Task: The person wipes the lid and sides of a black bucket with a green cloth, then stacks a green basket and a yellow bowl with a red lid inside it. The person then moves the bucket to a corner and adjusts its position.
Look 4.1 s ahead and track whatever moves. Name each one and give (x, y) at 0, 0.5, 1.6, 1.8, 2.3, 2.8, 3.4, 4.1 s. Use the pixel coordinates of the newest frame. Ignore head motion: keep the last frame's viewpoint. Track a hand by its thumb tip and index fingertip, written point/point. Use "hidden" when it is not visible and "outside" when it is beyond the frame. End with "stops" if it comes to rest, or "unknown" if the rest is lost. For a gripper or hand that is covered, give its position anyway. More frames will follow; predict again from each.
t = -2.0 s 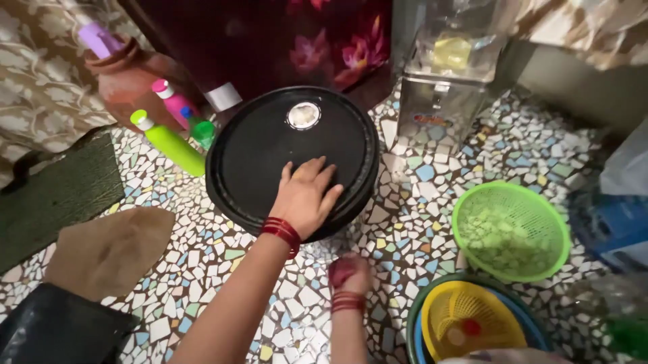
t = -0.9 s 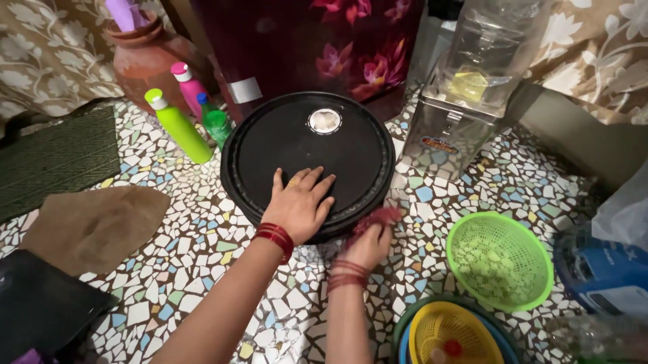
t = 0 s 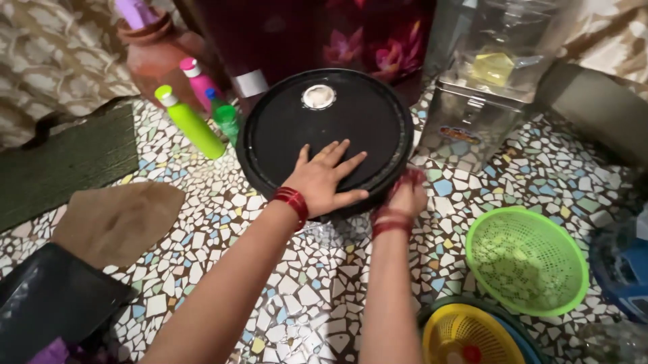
red patterned cloth: (405, 185) (370, 235) (363, 215) (352, 221) (384, 219) (350, 258) (388, 242) (401, 212)
left hand: (364, 196)/(361, 154) (362, 196)/(357, 155) (363, 195)/(358, 152) (364, 197)/(358, 154) (368, 195)/(361, 151) (372, 196)/(364, 153) (378, 193)/(367, 150) (379, 201)/(367, 155)
right hand: (411, 170)/(402, 171) (379, 232)/(384, 219) (358, 220)/(380, 212) (351, 220)/(365, 215) (410, 144)/(406, 144) (362, 241)/(363, 239) (363, 255)/(384, 243) (421, 184)/(427, 173)

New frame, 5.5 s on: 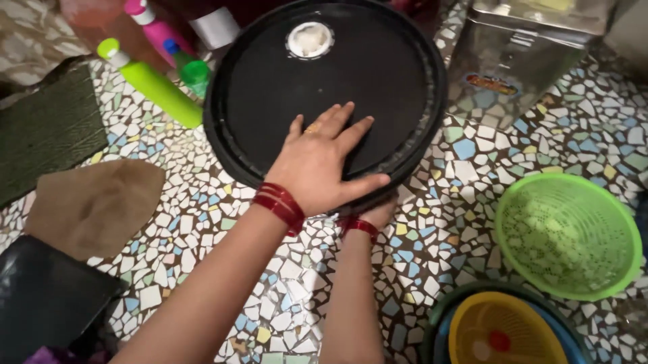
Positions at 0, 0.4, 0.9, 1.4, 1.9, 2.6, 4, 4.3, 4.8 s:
red patterned cloth: hidden (313, 222) (317, 271) (360, 271) (260, 275) (224, 203) (244, 207) (220, 138) (249, 224)
left hand: (384, 182)/(364, 118) (350, 168)/(338, 132) (178, 209)/(177, 197) (183, 224)/(195, 222) (187, 177)/(200, 177) (156, 180)/(174, 185) (150, 177)/(170, 183) (178, 169)/(196, 174) (182, 165)/(197, 175)
right hand: (397, 182)/(383, 168) (324, 191)/(304, 174) (301, 232)/(292, 214) (325, 239)/(311, 220) (265, 250)/(258, 237) (230, 205)/(214, 184) (202, 136)/(205, 114) (230, 171)/(223, 142) (233, 173)/(235, 156)

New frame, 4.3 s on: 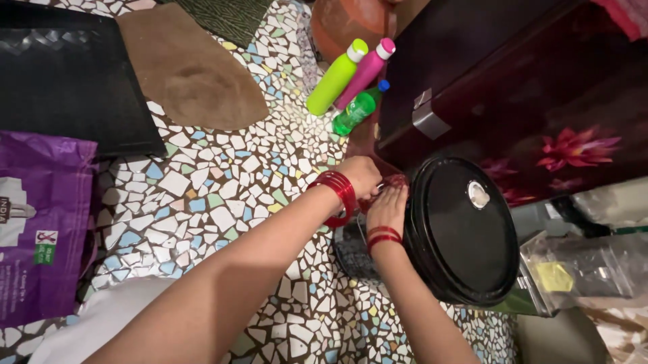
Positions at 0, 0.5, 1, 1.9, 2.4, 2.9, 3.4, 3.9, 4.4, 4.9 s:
red patterned cloth: (393, 184) (333, 231) (402, 303) (410, 310) (374, 265) (369, 207) (352, 232) (356, 294) (345, 260) (360, 234)
white wire bucket handle: (360, 231) (364, 242) (369, 254) (359, 247) (388, 207) (390, 218) (374, 226) (368, 238) (396, 259) (396, 259)
left hand: (374, 180)/(371, 189) (379, 182)/(373, 191) (364, 259)/(370, 231) (365, 248)/(354, 244) (390, 197)/(394, 198) (392, 216)/(390, 203) (376, 223)/(367, 212) (369, 236)/(366, 232) (360, 231)/(355, 205) (389, 204)/(397, 197)
right hand: (376, 203)/(387, 185) (368, 201)/(374, 193) (423, 306)/(424, 286) (432, 316)/(427, 301) (379, 273)/(386, 258) (361, 269)/(356, 257) (353, 276)/(351, 265) (363, 291)/(366, 281) (396, 244)/(392, 234) (405, 246)/(412, 234)

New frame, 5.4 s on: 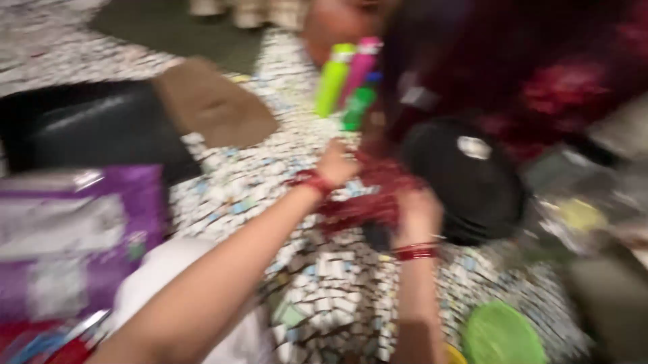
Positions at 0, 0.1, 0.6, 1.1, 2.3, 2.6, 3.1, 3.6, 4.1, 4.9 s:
red patterned cloth: (370, 194) (391, 188) (343, 139) (262, 181) (187, 334) (187, 334) (187, 334) hidden hidden hidden
dark green cloth: hidden hidden outside outside outside outside (236, 171) (351, 164) (491, 196) (431, 166)
left hand: (363, 164)/(358, 154) (382, 166)/(368, 137) (339, 128)/(331, 117) (284, 163)/(289, 151) (190, 363)/outside (158, 330)/(155, 326) (149, 184)/(147, 170) (333, 117)/(322, 127) (418, 189)/(402, 152) (411, 176)/(391, 146)
right hand: (398, 192)/(393, 196) (418, 168)/(418, 161) (349, 143)/(339, 133) (258, 192)/(242, 171) (294, 231)/(283, 225) (220, 237)/(204, 212) (264, 130)/(278, 119) (376, 128)/(368, 114) (495, 175)/(529, 157) (427, 203)/(431, 176)

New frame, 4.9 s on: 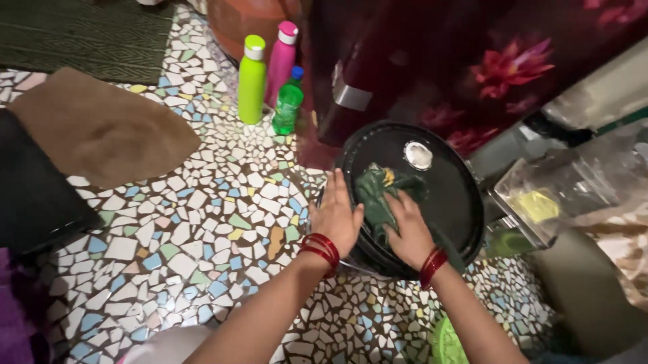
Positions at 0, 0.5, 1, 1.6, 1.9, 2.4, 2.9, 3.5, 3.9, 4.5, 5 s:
dark green cloth: (383, 197) (382, 213) (438, 182) (416, 170) (373, 159) (366, 184) (481, 184) (445, 172) (405, 229) (372, 224) (420, 179)
left hand: (361, 206)/(333, 170) (359, 205)/(337, 171) (359, 207)/(338, 174) (363, 210)/(342, 175) (361, 207)/(341, 173) (361, 203)/(338, 173) (366, 211)/(338, 173) (366, 215)/(338, 175) (365, 212)/(338, 175) (352, 208)/(339, 173) (366, 222)/(329, 180)
right hand: (388, 230)/(389, 197) (396, 240)/(391, 208) (436, 188)/(448, 163) (419, 155)/(440, 132) (379, 177)/(384, 144) (374, 200)/(378, 166) (491, 201)/(498, 190) (444, 173)/(457, 146) (415, 236)/(416, 210) (384, 236)/(382, 197) (443, 201)/(435, 154)

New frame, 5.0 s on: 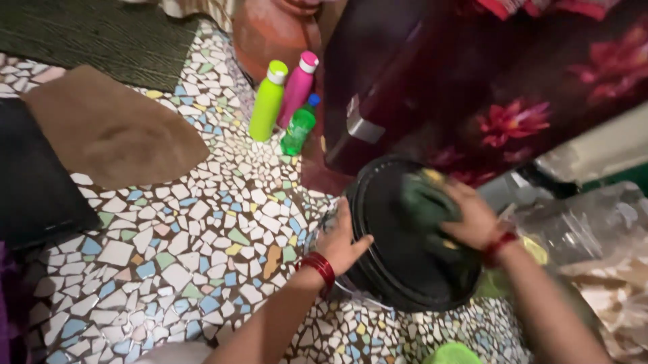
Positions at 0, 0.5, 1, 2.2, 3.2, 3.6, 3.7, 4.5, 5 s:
dark green cloth: (429, 202) (409, 184) (449, 218) (363, 213) (389, 203) (444, 225) (427, 256) (359, 279) (390, 152)
left hand: (371, 238)/(338, 196) (368, 234)/(340, 198) (367, 229)/(339, 196) (338, 189)/(334, 190) (366, 233)/(350, 193) (370, 223)/(351, 191) (355, 200)/(338, 178) (312, 175)/(303, 174) (368, 225)/(333, 196)
right hand: (443, 225)/(438, 181) (410, 169)/(407, 152) (464, 215)/(476, 221) (361, 227)/(365, 187) (397, 229)/(405, 198) (441, 250)/(457, 233) (432, 279)/(445, 254) (360, 293)/(356, 277) (391, 171)/(395, 152)

